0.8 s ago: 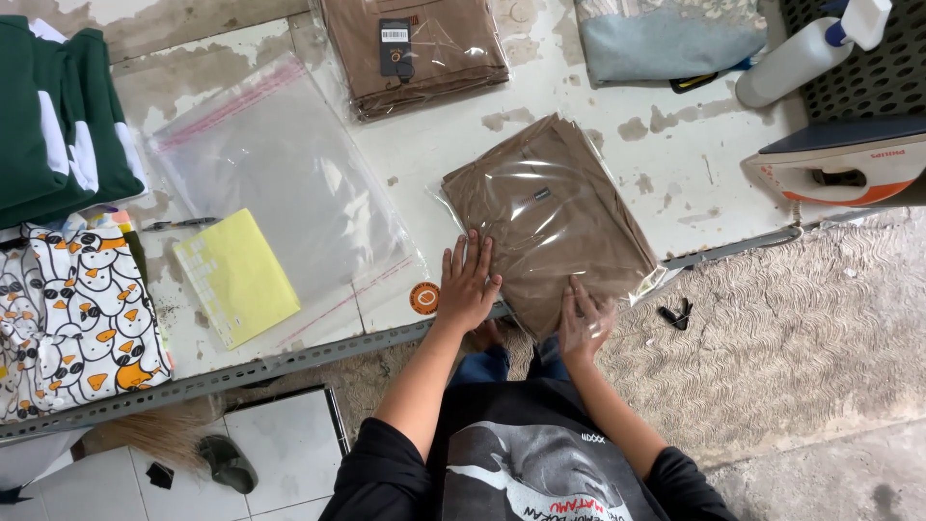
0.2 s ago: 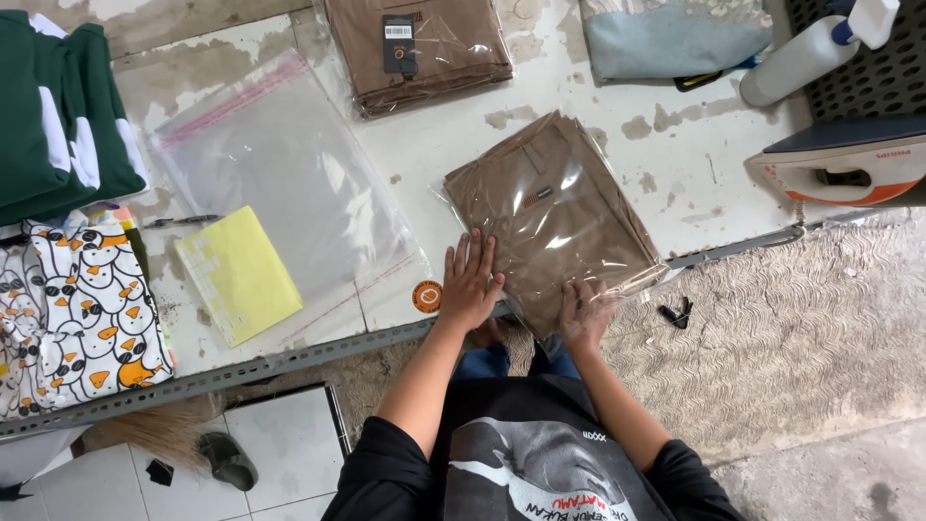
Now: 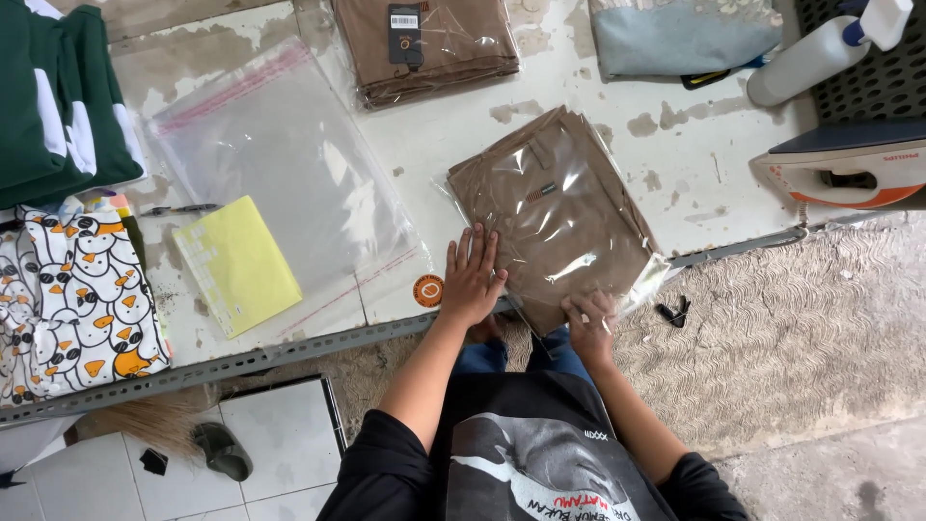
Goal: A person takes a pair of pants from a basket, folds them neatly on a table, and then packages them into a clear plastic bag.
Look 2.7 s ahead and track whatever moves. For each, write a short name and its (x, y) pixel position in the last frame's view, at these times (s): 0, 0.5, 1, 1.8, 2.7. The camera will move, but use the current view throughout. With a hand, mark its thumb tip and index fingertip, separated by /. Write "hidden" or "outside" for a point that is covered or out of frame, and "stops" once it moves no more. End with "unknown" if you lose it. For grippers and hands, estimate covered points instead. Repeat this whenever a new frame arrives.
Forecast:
right hand: (566, 300)/(565, 297) (538, 319)/(538, 322) (529, 317)/(534, 312) (543, 333)/(539, 330) (550, 348)/(537, 335)

